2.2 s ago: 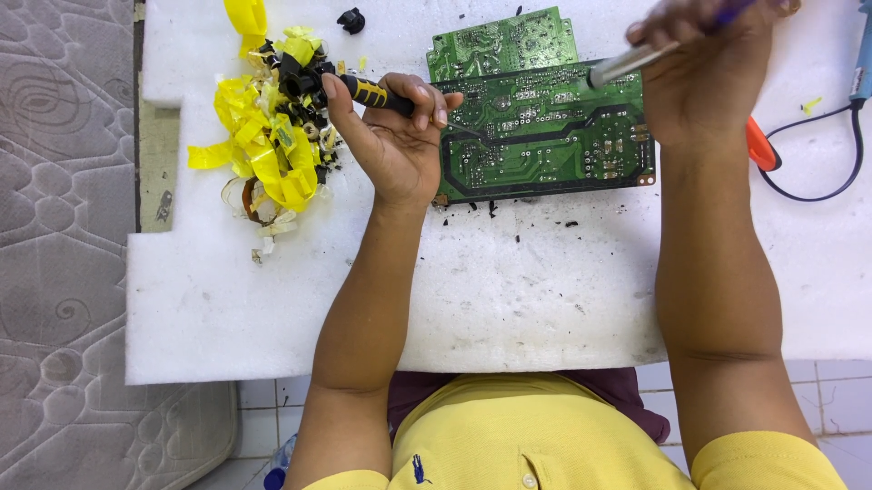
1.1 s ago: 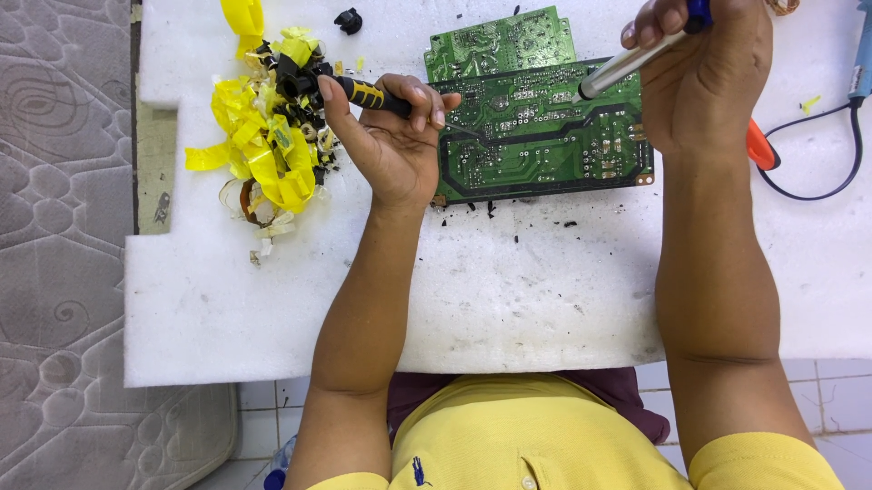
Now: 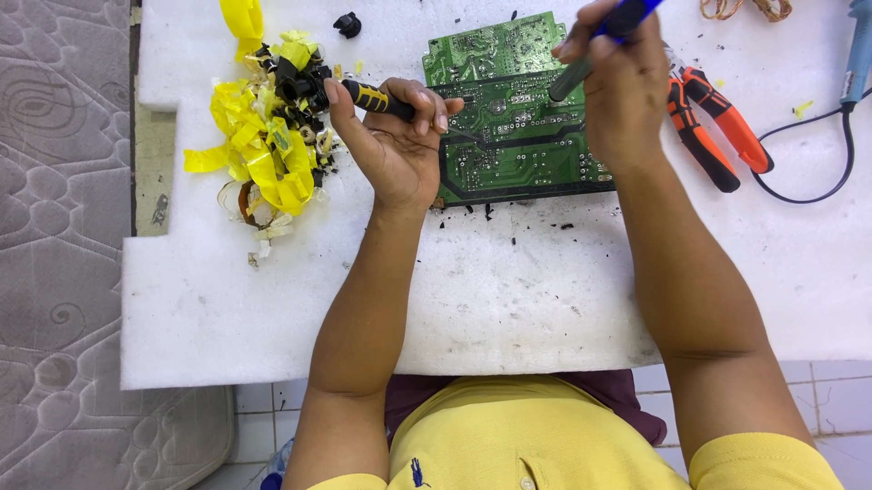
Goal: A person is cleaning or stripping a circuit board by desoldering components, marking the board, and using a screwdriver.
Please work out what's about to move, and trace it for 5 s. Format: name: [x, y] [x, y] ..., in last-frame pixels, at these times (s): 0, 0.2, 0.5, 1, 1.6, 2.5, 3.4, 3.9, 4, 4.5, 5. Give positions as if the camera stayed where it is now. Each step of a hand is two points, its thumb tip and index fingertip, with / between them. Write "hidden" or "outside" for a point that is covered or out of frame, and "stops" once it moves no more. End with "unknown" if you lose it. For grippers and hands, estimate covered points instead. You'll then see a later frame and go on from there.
blue and silver desoldering pump: [599, 46] [575, 51] [583, 48] [607, 40] [677, 25] [673, 36] [611, 45] [578, 47] [582, 45] [641, 29] [687, 35]
black and yellow screwdriver: [395, 108] [395, 107] [395, 108] [395, 107] [395, 107] [395, 107] [398, 107] [396, 109] [396, 108] [400, 109] [417, 116]
left hand: [329, 92]/[423, 115] [330, 92]/[424, 116] [330, 92]/[424, 115] [331, 91]/[423, 115] [331, 92]/[423, 115] [331, 92]/[425, 117] [334, 93]/[426, 116] [332, 92]/[424, 116] [333, 92]/[425, 116] [337, 95]/[430, 117] [359, 104]/[449, 123]
right hand: [597, 41]/[585, 19] [558, 58]/[552, 29] [562, 57]/[564, 24] [619, 14]/[611, 1] outside/[689, 7] outside/[699, 13] [635, 14]/[596, 25] [560, 53]/[554, 36] [566, 49]/[558, 30] outside [849, 4]/[694, 33]

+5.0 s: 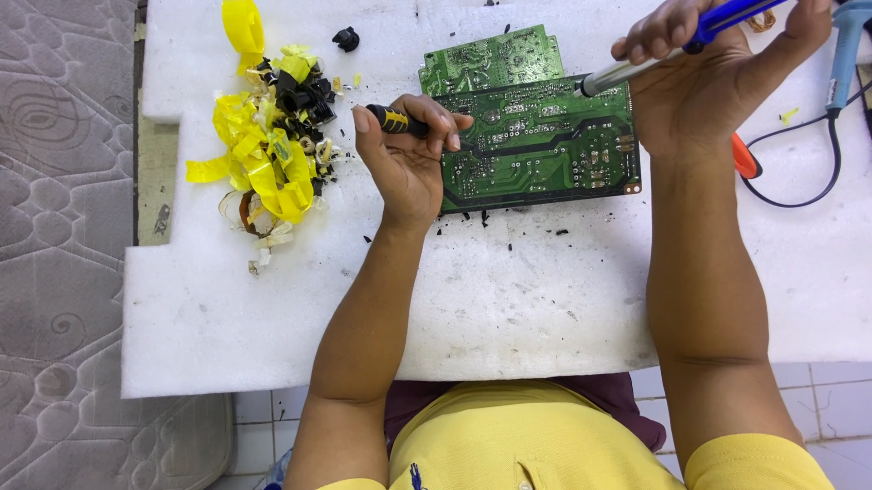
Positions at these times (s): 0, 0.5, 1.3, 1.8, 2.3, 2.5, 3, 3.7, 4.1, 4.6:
blue and silver desoldering pump: [670, 48] [664, 47] [615, 61] [598, 65] [573, 63] [581, 64] [599, 52] [647, 63] [624, 63] [601, 74]
black and yellow screwdriver: [414, 127] [415, 128] [423, 132] [426, 132] [431, 133] [431, 133] [440, 139] [450, 143] stops
left hand: [358, 115]/[445, 132] [361, 116]/[446, 133] [374, 120]/[454, 136] [377, 121]/[457, 138] [383, 124]/[462, 137] [385, 128]/[463, 139] [402, 134]/[472, 145] [421, 144]/[481, 152] [422, 142]/[483, 152] [429, 144]/[487, 154]
right hand: [819, 19]/[677, 46] [737, 3]/[686, 27] [659, 11]/[608, 26] [600, 52]/[575, 43] [560, 57]/[549, 43] [579, 49]/[563, 33] [633, 22]/outside [746, 12]/[652, 58] [664, 17]/[629, 48] [627, 34]/[595, 60]

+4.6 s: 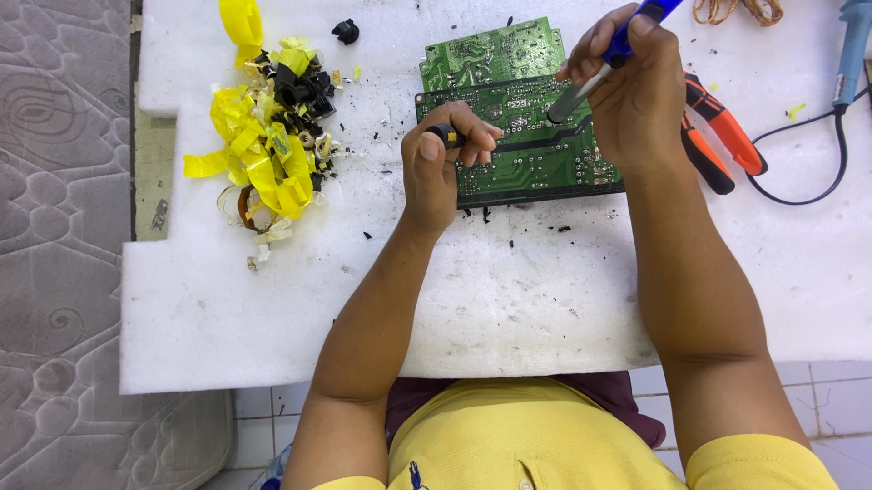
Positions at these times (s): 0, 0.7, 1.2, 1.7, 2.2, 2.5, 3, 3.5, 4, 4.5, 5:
blue and silver desoldering pump: [605, 65] [589, 54] [638, 62] [624, 60] [590, 70] [578, 76] [573, 80] [571, 82] [546, 76] [551, 71] [623, 73]
left hand: [429, 138]/[488, 148] [426, 137]/[486, 147] [432, 140]/[489, 148] [435, 140]/[489, 149] [439, 144]/[493, 152] [443, 144]/[494, 152] [443, 146]/[496, 152] [444, 144]/[496, 152] [449, 148]/[498, 154] stops
right hand: [633, 24]/[599, 51] [613, 19]/[587, 21] [780, 12]/[650, 54] outside/[639, 35] [637, 22]/[595, 46] [616, 33]/[577, 55] [609, 38]/[571, 59] [603, 44]/[568, 63] [539, 77]/[528, 50] [556, 60]/[532, 58] [693, 53]/[610, 83]

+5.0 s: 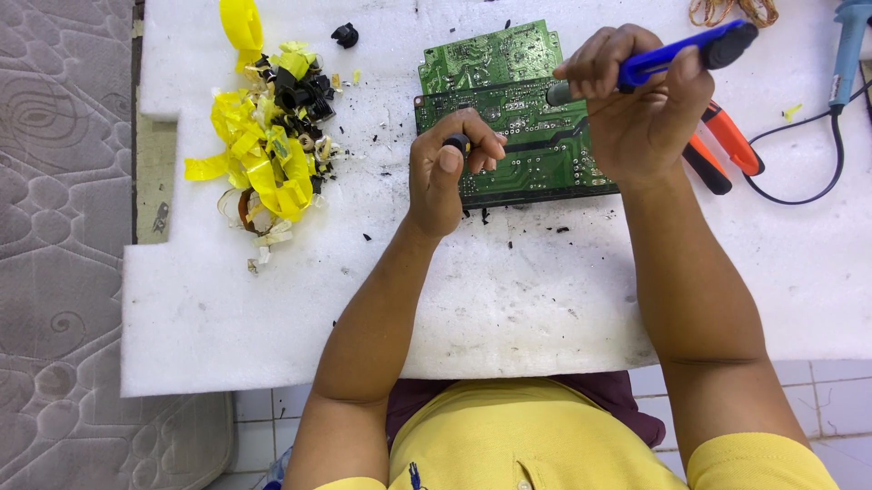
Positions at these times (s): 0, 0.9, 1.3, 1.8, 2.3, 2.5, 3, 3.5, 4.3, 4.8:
blue and silver desoldering pump: [620, 76] [617, 77] [612, 70] [587, 67] [575, 77] [586, 73] [586, 75] [569, 78] [572, 75] [596, 63]
left hand: [450, 152]/[498, 159] [458, 155]/[501, 161] [463, 157]/[504, 163] [471, 162]/[507, 165] [452, 154]/[499, 159] [449, 152]/[496, 159] [451, 153]/[498, 160] stops
right hand: [688, 57]/[607, 86] [651, 29]/[615, 68] [658, 22]/[606, 64] [595, 45]/[575, 31] [583, 49]/[556, 49] [585, 43]/[561, 48] [587, 48]/[559, 54] [570, 76]/[541, 59] [570, 59]/[546, 51] [603, 50]/[578, 34]

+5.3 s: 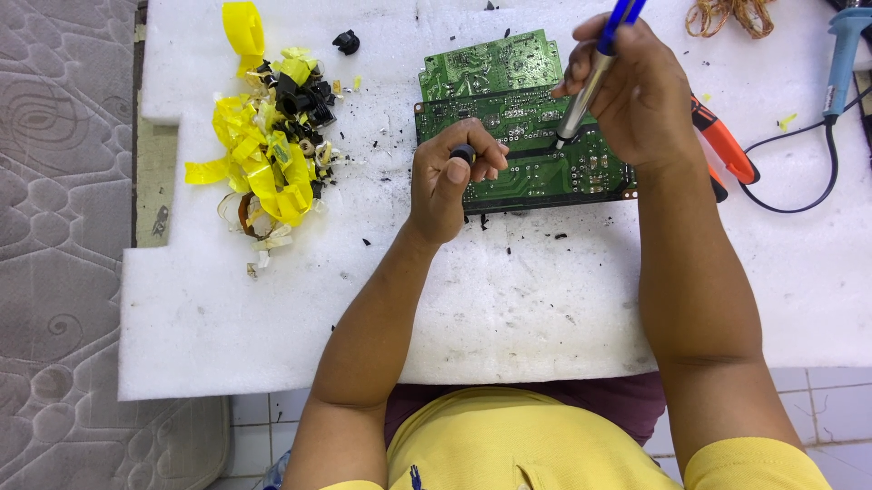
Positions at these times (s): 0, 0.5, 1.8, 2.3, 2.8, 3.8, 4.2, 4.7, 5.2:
blue and silver desoldering pump: [597, 71] [663, 78] [496, 114] [501, 112] [488, 128] [530, 95] [478, 81] [422, 75] [451, 90]
black and yellow screwdriver: [465, 155] [467, 158] [456, 150] [432, 148] [431, 141] [443, 143] [436, 149] [387, 127] [418, 137]
left hand: [459, 162]/[500, 169] [463, 166]/[503, 171] [487, 155]/[493, 139] [458, 116]/[432, 69] [470, 117]/[460, 88] [471, 119]/[479, 73] [485, 121]/[476, 85] [414, 98]/[426, 75] [443, 110]/[450, 84]
right hand: [624, 30]/[582, 39] [788, 5]/[663, 87] [495, 132]/[488, 92] [489, 133]/[491, 90] [483, 144]/[469, 110] [519, 94]/[527, 68] [509, 102]/[501, 95] [553, 58]/[543, 36] [484, 133]/[461, 97]

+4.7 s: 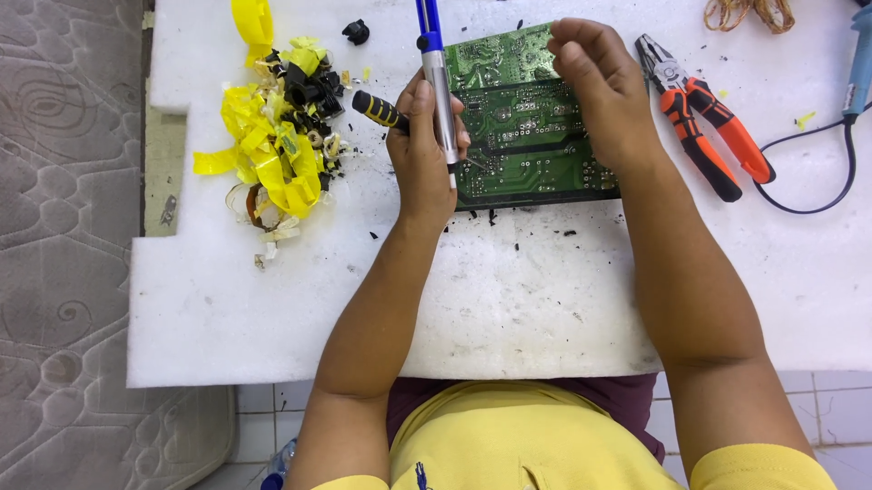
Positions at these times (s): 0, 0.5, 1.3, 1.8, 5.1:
blue and silver desoldering pump: [435, 68] [464, 84] [478, 139] [488, 133] [573, 91]
black and yellow screwdriver: [398, 121] [429, 132] [414, 134] [448, 138] [573, 75]
left hand: [425, 91]/[438, 68] [456, 105]/[463, 78] [423, 104]/[430, 65] [471, 117]/[458, 55] unknown
right hand: [568, 52]/[558, 29] [497, 129]/[474, 92] [480, 173]/[488, 156] [489, 174]/[505, 169] [527, 95]/[529, 91]

